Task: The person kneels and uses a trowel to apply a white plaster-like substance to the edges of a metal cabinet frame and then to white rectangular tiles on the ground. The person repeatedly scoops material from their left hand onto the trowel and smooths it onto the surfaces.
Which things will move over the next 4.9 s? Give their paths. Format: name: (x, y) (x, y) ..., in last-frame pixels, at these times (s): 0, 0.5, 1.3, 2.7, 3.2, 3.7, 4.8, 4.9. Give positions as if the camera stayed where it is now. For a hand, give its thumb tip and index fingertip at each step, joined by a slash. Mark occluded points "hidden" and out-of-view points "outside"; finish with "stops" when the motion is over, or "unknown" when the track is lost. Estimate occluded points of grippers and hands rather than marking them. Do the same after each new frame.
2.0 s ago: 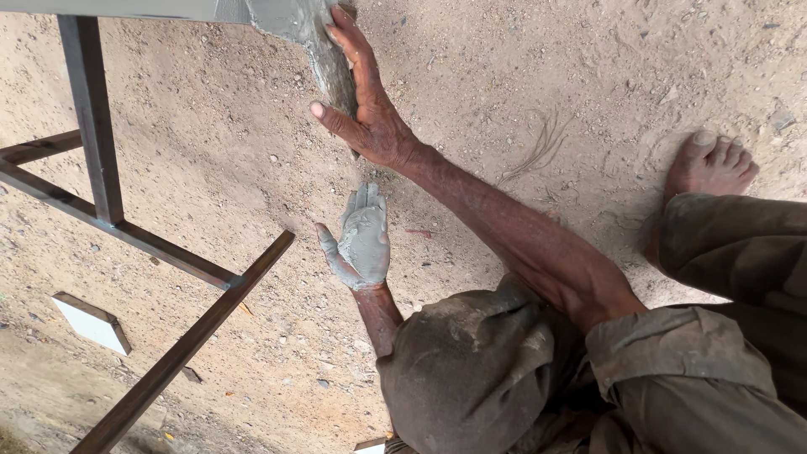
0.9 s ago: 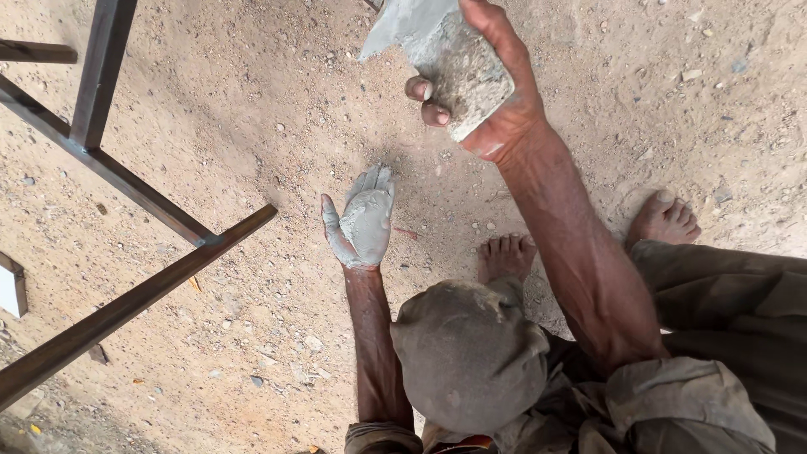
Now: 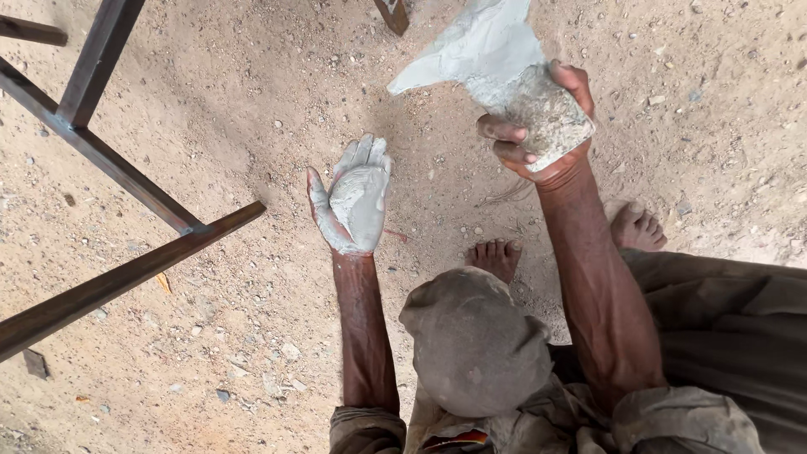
wide plaster-coated scraper trowel: (504, 69) (398, 170) (508, 37) (410, 201) outside outside (366, 147) (366, 179)
left hand: (307, 176)/(356, 144) (272, 139)/(324, 87) (295, 205)/(343, 165) (283, 78)/(373, 56) (299, 181)/(349, 163) (305, 209)/(352, 193) (244, 41)/(312, 24) (210, 22)/(311, 13)
right hand: (557, 69)/(497, 66) (442, 214)/(410, 159) (563, 6)/outside (443, 222)/(420, 178) (380, 58)/outside (339, 37)/outside (389, 183)/(365, 127) (389, 213)/(360, 166)

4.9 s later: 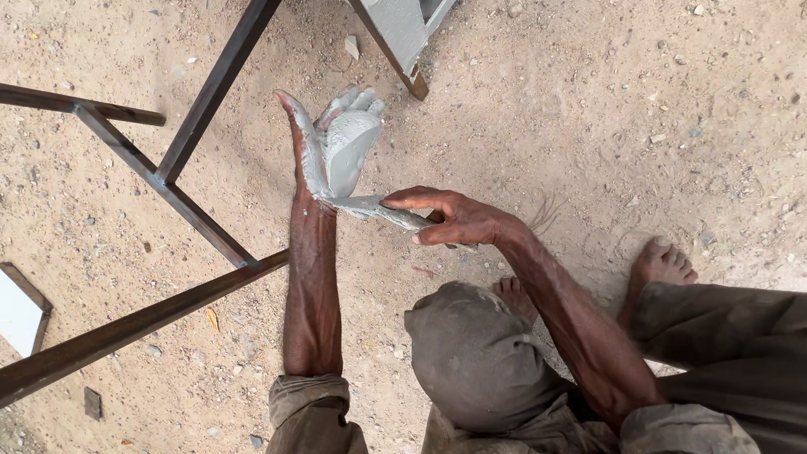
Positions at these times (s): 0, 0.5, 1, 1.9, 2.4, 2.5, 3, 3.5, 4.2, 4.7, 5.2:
wide plaster-coated scraper trowel: (391, 214) (404, 31) (381, 35) (423, 139) (423, 161) (401, 190) (418, 37) outside (334, 23) (377, 201) outside
left hand: (275, 101)/(349, 90) (325, 200)/(368, 189) (335, 237)/(374, 225) (287, 185)/(342, 139) (261, 153)/(322, 100) (265, 130)/(341, 89) (310, 184)/(357, 164) (339, 227)/(380, 212) (286, 214)/(322, 184) (215, 73)/(317, 42) (301, 169)/(346, 153)
right hand: (412, 244)/(386, 203) (390, 93)/(421, 25) (352, 76)/(399, 13) (446, 178)/(414, 118) (440, 200)/(435, 134) (429, 224)/(413, 177) (420, 89)/(437, 16) (357, 34)/outside (300, 103)/(357, 15) (401, 226)/(366, 171) outside

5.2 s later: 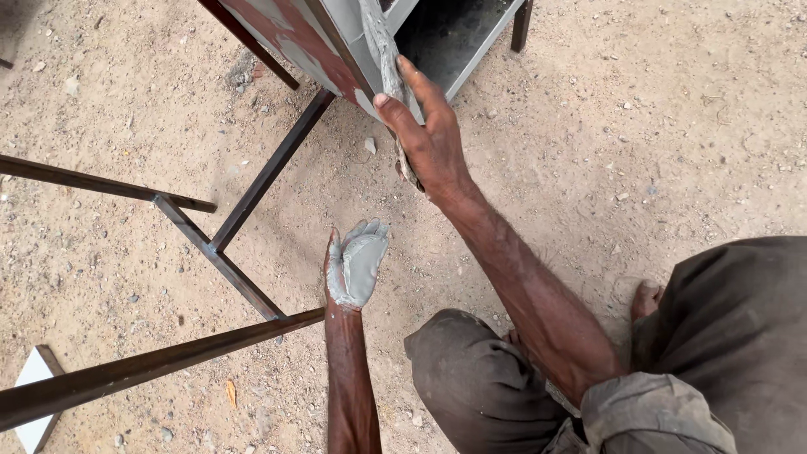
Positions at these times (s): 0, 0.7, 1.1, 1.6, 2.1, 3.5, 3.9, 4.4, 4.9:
wide plaster-coated scraper trowel: (388, 69) (370, 70) (340, 119) (363, 18) (334, 41) (425, 205) (427, 27) (415, 6) (367, 103)
left hand: (330, 233)/(366, 222) (342, 268)/(375, 257) (344, 258)/(377, 248) (344, 262)/(377, 251) (345, 275)/(377, 264) (256, 237)/(302, 183) (319, 237)/(361, 206) (330, 246)/(368, 219) (311, 223)/(352, 191)
right hand: (385, 103)/(403, 61) (350, 102)/(391, 50) (330, 163)/(357, 101) (346, 40)/outside (308, 33)/outside (440, 241)/(428, 192) (420, 23)/outside outside (390, 108)/(375, 69)

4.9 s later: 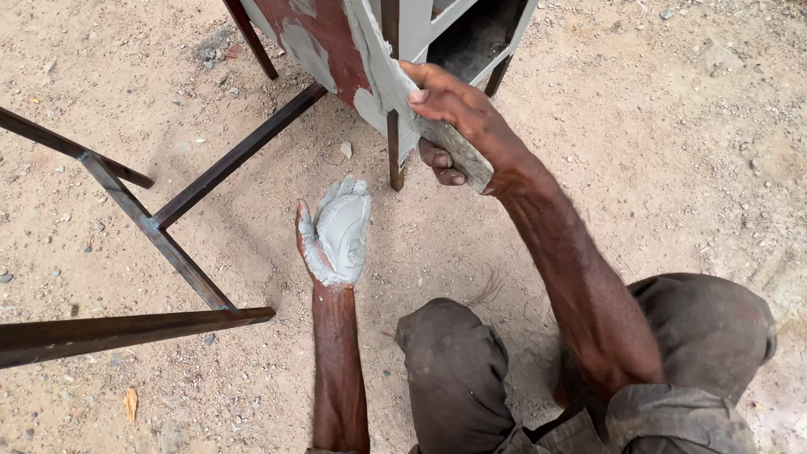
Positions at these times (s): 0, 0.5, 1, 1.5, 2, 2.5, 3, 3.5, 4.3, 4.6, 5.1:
wide plaster-coated scraper trowel: (401, 95) (376, 230) (446, 160) (437, 112) (411, 135) (426, 222) (437, 204) (430, 175) (433, 240) (392, 275) (478, 186)
left hand: (293, 209)/(335, 186) (305, 201)/(354, 165) (276, 239)/(329, 206) (295, 276)/(334, 247) (291, 276)/(330, 249) (321, 245)/(367, 214) (284, 261)/(332, 223) (301, 317)/(339, 283) (322, 285)/(365, 255) (316, 261)/(349, 229) (306, 297)/(347, 264)
right hand: (430, 102)/(409, 68) (414, 266)/(392, 207) (450, 171)/(447, 145) (439, 111)/(446, 89) (409, 154)/(416, 120) (434, 258)/(415, 224) (437, 224)/(438, 193) (428, 167)/(431, 150) (454, 249)/(421, 245) (425, 308)/(398, 266) (491, 191)/(470, 183)

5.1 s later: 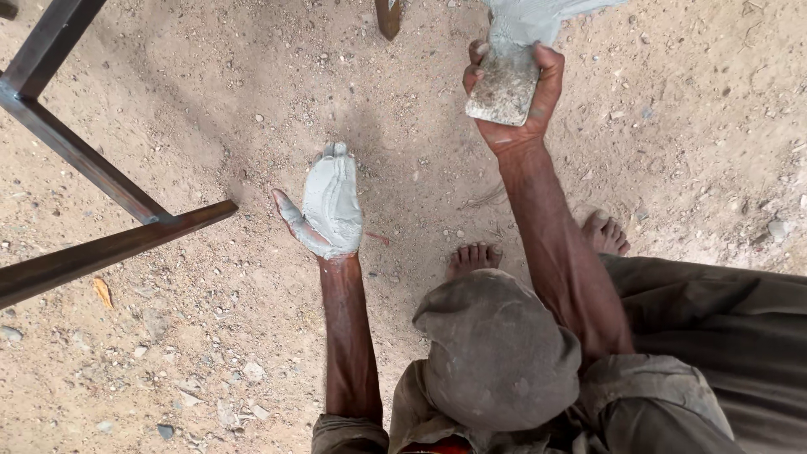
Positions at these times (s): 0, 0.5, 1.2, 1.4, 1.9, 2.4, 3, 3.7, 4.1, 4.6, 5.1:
wide plaster-coated scraper trowel: (517, 38) (477, 36) (437, 53) (462, 49) (494, 93) (419, 32) outside outside outside (502, 47) (538, 59)
left hand: (269, 194)/(321, 149) (275, 229)/(322, 188) (281, 226)/(325, 188) (285, 205)/(329, 167) (283, 138)/(344, 81) (289, 211)/(341, 168) (279, 147)/(340, 83) (275, 135)/(343, 73) (278, 166)/(337, 104) (287, 78)/outside (300, 119)/(370, 71)
right hand: (538, 48)/(506, 31) outside (468, 41)/(437, 30) (471, 64)/(452, 45) (490, 127)/(477, 94) (452, 75)/(436, 17) (534, 49)/outside outside outside (559, 73)/(497, 48) (566, 86)/(513, 61)

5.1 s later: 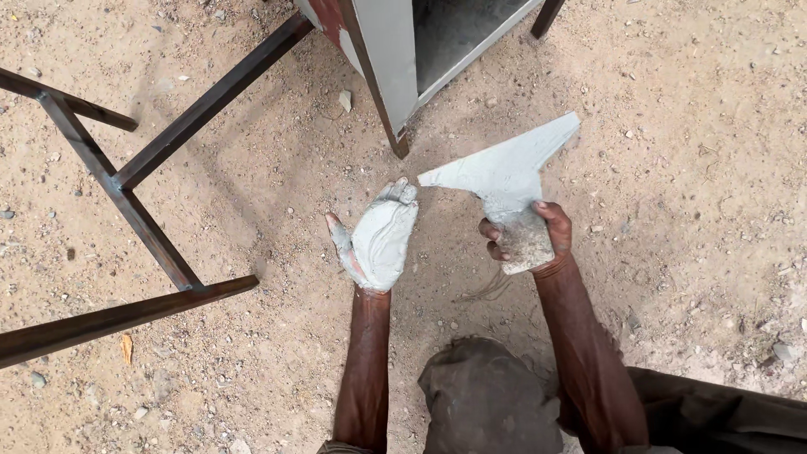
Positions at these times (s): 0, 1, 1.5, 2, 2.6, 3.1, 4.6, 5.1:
wide plaster-coated scraper trowel: (509, 187) (464, 197) (503, 177) (627, 43) outside hidden hidden hidden
left hand: (320, 218)/(381, 185) (316, 220)/(373, 179) (310, 222)/(367, 190) (386, 186)/(422, 193) (618, 196)/(619, 227) unknown
right hand: (532, 209)/(491, 187) (482, 229)/(452, 206) (508, 190)/(504, 167) (666, 37)/(622, 23) outside unknown

